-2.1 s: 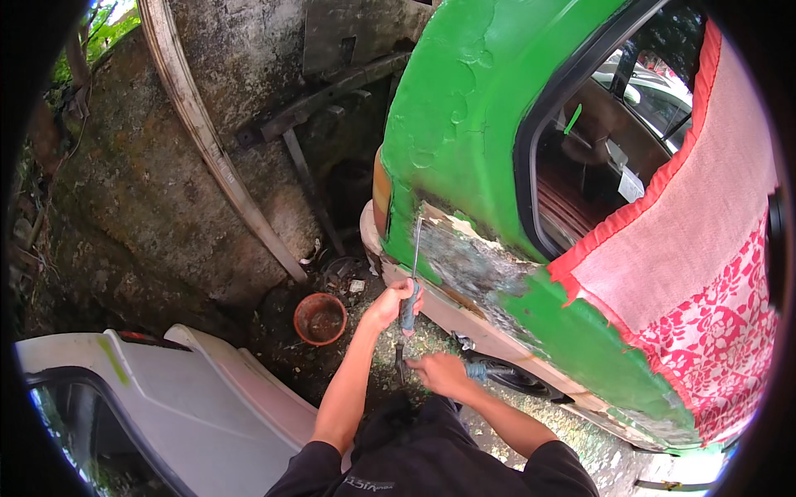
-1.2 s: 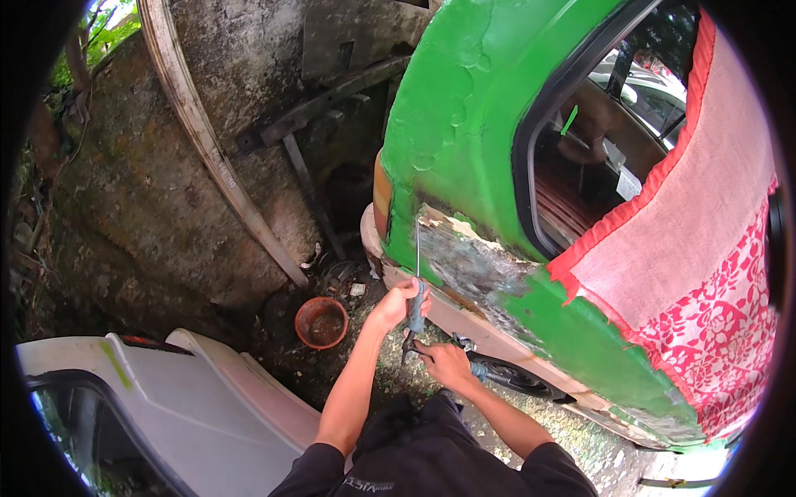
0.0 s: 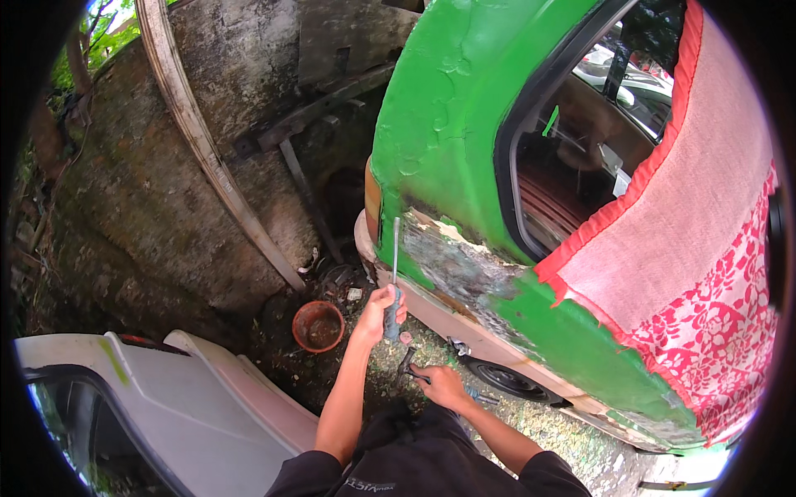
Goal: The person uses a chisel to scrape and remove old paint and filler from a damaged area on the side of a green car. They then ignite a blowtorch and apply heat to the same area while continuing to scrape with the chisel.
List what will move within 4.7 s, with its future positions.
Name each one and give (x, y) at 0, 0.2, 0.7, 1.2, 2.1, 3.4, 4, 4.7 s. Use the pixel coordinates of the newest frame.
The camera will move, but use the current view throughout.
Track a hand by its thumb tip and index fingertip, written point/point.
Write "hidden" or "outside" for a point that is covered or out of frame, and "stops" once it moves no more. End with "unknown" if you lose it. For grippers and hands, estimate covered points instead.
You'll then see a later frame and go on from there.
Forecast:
chisel with blue-grey wrapped handle: (394, 292) (398, 292) (401, 295) (403, 289) (413, 293) stops
metal hammer with blue wrapped handle: (425, 379) (429, 377) (432, 374) (421, 364) (438, 373) (440, 388) stops
left hand: (392, 282)/(399, 302) (397, 282)/(403, 304) (402, 284)/(406, 305) (405, 281)/(409, 299) (411, 282)/(420, 295) stops
right hand: (419, 380)/(411, 365) (420, 379)/(414, 365) (422, 377)/(417, 364) (409, 371)/(410, 362) (432, 363)/(416, 350) (430, 371)/(422, 379) (432, 369)/(429, 378) (431, 368)/(428, 376)

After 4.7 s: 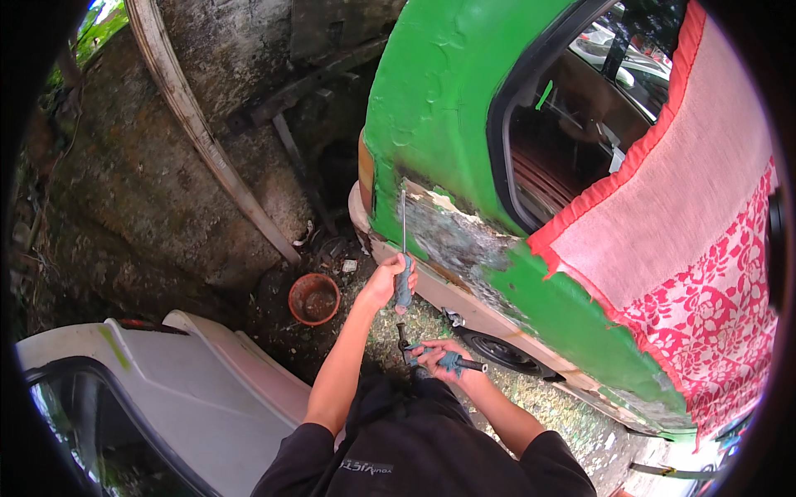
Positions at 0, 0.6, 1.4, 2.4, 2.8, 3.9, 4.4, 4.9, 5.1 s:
right hand: (424, 339)/(421, 347) (421, 341)/(419, 348) (428, 326)/(421, 333) (427, 331)/(418, 336) (428, 337)/(413, 340) (420, 337)/(404, 341) (426, 335)/(413, 338) (420, 336)/(422, 343) (419, 343)/(420, 347)

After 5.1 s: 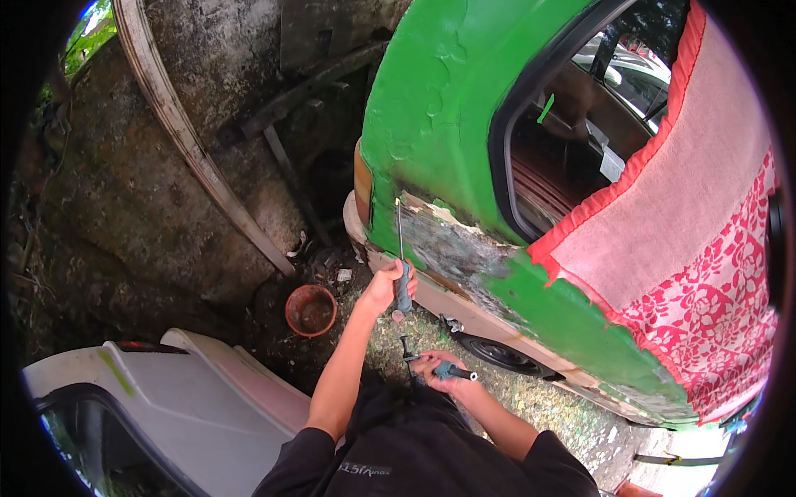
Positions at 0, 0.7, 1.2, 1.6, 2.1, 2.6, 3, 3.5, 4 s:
chisel with blue-grey wrapped handle: (403, 266) (393, 240) (404, 275) (399, 275) (396, 272) (398, 272) (399, 268) (402, 275) (372, 242)
left hand: (401, 257)/(408, 277) (386, 229)/(400, 250) (399, 265)/(409, 287) (395, 262)/(402, 287) (393, 261)/(399, 283) (395, 261)/(403, 283) (394, 255)/(404, 278) (392, 260)/(405, 286) (358, 231)/(378, 256)

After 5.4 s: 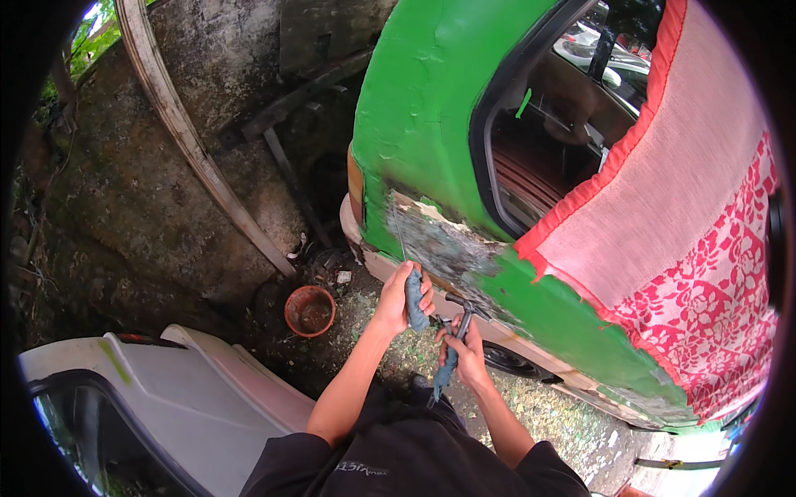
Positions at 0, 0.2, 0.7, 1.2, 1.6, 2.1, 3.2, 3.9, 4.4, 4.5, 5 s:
chisel with blue-grey wrapped handle: (412, 277) (419, 270) (416, 256) (411, 251) (416, 258) (410, 260) (395, 246) (404, 259) stops
metal hammer with blue wrapped handle: (456, 338) (459, 342) (467, 345) (447, 341) (466, 349) (461, 354) (418, 338) (442, 354) (439, 366) (450, 392) (442, 352)
left hand: (407, 262)/(419, 273) (414, 253)/(424, 266) (414, 240)/(423, 250) (406, 230)/(414, 243) (411, 240)/(419, 252) (403, 240)/(412, 259) (392, 228)/(398, 239) (406, 241)/(412, 255) stops
right hand: (455, 326)/(452, 326) (475, 322)/(455, 329) (470, 353)/(457, 345) (442, 344)/(451, 343) (458, 346)/(456, 347) (452, 354)/(455, 351) (424, 355)/(431, 347) (434, 355)/(440, 359) (426, 365)/(434, 364) (429, 369)/(436, 367) (437, 360)/(441, 359)

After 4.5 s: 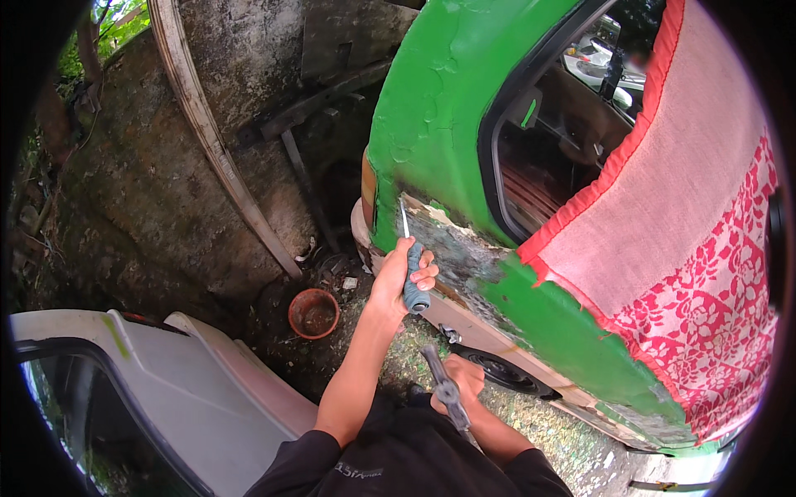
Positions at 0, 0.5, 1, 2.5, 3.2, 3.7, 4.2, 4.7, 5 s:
chisel with blue-grey wrapped handle: (413, 255) (412, 256) (411, 257) (398, 249) (411, 257) (396, 251) (388, 253) (394, 253) (402, 251)
metal hammer with blue wrapped handle: (448, 391) (442, 353) (442, 372) (447, 364) (439, 356) (413, 384) (387, 371) (390, 350) (412, 354)
left hand: (412, 236)/(418, 248) (411, 239)/(417, 252) (411, 238)/(418, 252) (398, 233)/(405, 245) (411, 239)/(414, 258) (398, 235)/(404, 248) (392, 233)/(395, 247) (397, 231)/(399, 245) (405, 230)/(409, 242)
right hand: (428, 367)/(436, 366) (437, 361)/(441, 359) (432, 370)/(437, 369) (441, 364)/(446, 361) (434, 363)/(438, 361) (412, 377)/(420, 372) (384, 375)/(400, 365) (386, 363)/(407, 361) (407, 356)/(426, 358)

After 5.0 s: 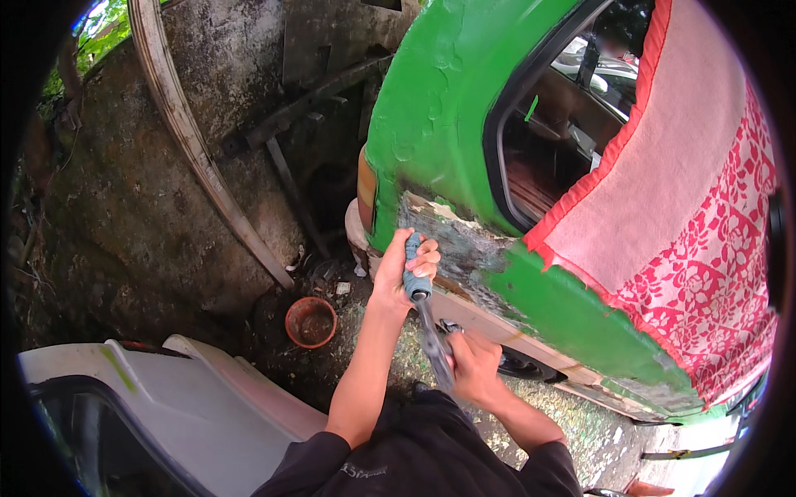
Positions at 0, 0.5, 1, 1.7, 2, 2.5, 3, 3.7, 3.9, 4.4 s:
chisel with blue-grey wrapped handle: (412, 248) (422, 241) (431, 240) (420, 249) (422, 256) (397, 243) (409, 276) (431, 304) (456, 294) (476, 289)
metal hammer with blue wrapped handle: (435, 349) (453, 327) (475, 337) (495, 327) (480, 335) (473, 365) (459, 332) (475, 332) (495, 323) (525, 319)
left hand: (412, 228)/(418, 240) (418, 222)/(425, 233) (421, 216)/(431, 232) (416, 227)/(424, 238) (417, 233)/(427, 244) (395, 223)/(398, 236) (412, 265)/(415, 276) (425, 290)/(437, 299) (448, 286)/(462, 295) (472, 272)/(481, 282)
right hand: (432, 352)/(450, 352) (454, 340)/(464, 341) (469, 341)/(472, 339) (477, 335)/(479, 340) (463, 344)/(466, 346) (457, 361)/(466, 357) (444, 343)/(452, 343) (469, 337)/(465, 343) (492, 328)/(485, 334) (526, 316)/(515, 325)

